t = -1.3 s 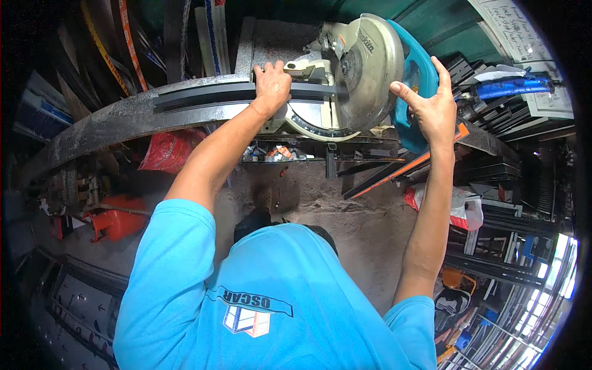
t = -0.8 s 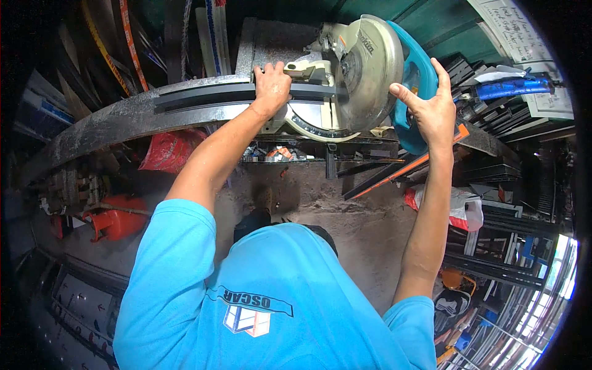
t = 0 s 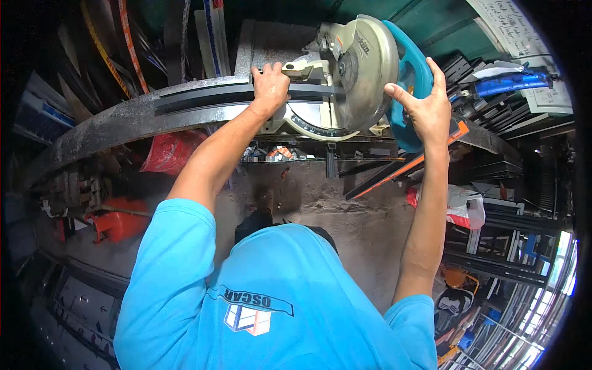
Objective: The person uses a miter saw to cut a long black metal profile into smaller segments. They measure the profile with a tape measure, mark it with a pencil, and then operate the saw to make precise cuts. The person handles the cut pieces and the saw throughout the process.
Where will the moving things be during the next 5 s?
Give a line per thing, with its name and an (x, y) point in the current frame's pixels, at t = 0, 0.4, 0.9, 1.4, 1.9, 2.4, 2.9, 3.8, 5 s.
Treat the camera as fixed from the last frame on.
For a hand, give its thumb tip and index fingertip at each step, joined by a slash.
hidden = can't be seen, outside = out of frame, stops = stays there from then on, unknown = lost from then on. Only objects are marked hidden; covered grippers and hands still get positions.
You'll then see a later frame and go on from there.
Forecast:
long black metal profile: (242, 94) (242, 93) (241, 92) (197, 100) (186, 109) (205, 110) (232, 97) (242, 92) (239, 94)
miter saw head with teal handle: (377, 76) (376, 77) (376, 78) (379, 71) (379, 65) (383, 66) (385, 62) (388, 64) (380, 59)
left hand: (285, 97)/(283, 85) (285, 97)/(282, 85) (282, 96)/(280, 84) (223, 100)/(215, 92) (199, 111)/(193, 107) (148, 94)/(151, 95) (216, 103)/(204, 105) (275, 97)/(275, 82) (277, 97)/(274, 86)
right hand: (385, 87)/(428, 63) (385, 87)/(427, 63) (384, 87)/(428, 61) (386, 73)/(426, 46) (388, 66)/(425, 40) (391, 52)/(427, 30) (393, 47)/(427, 25) (401, 48)/(429, 29) (395, 57)/(427, 34)

